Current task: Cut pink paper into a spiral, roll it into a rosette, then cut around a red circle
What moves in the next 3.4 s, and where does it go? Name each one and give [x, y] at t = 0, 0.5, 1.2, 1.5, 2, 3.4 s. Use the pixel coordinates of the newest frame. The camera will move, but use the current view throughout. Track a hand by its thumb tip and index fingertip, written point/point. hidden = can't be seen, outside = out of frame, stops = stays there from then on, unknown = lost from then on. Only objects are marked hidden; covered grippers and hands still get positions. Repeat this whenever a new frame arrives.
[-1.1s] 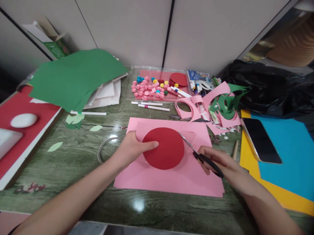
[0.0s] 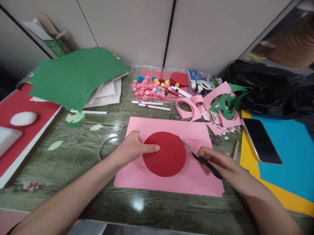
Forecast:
red paper circle: [164, 154] [163, 156] [165, 165] [164, 165] [163, 165] [162, 172]
black-handled scissors: [200, 159] [202, 161] [201, 165] [201, 166] [201, 166] [198, 169]
left hand: [159, 148]/[156, 139] [158, 150]/[153, 141] [162, 156]/[156, 148] [163, 157]/[157, 150] [161, 157]/[154, 149] [161, 164]/[155, 154]
right hand: [202, 159]/[207, 169] [205, 160]/[212, 170] [201, 163]/[205, 172] [200, 163]/[206, 173] [201, 164]/[209, 173] [199, 168]/[203, 175]

